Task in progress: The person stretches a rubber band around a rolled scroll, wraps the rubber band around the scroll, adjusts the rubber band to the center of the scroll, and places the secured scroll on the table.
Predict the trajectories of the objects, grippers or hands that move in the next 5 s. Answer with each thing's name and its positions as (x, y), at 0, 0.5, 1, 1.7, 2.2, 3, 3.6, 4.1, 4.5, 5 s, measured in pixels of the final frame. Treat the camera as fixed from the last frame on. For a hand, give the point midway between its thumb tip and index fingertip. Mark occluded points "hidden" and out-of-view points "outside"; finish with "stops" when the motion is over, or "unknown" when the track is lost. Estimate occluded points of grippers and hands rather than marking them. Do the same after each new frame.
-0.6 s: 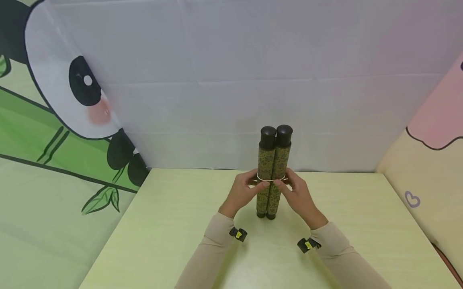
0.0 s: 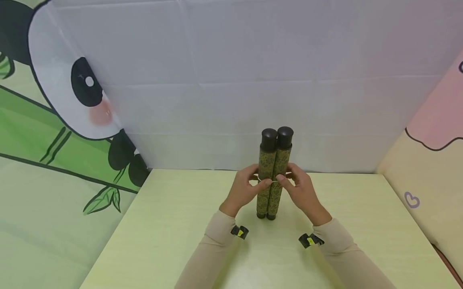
right hand: (270, 170) (270, 177) (269, 177) (270, 177) (270, 177) (269, 180) (271, 175) stops

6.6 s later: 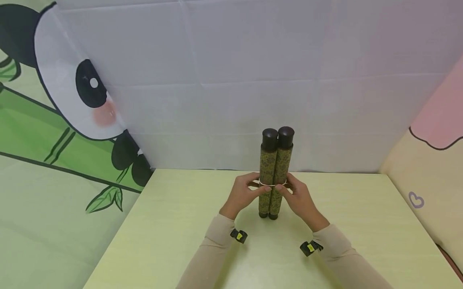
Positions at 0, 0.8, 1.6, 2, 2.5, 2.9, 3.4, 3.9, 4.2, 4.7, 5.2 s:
thin white rubber band: (273, 185) (270, 193) stops
left hand: (264, 181) (262, 184) (261, 186) (260, 188) (261, 194) (263, 185) (262, 186) (261, 187) (261, 189) (260, 193) (263, 188)
right hand: (269, 177) (267, 183) (265, 184) (266, 186) (266, 190) (267, 185) (267, 184) (268, 185) (269, 186) (267, 190) (266, 184)

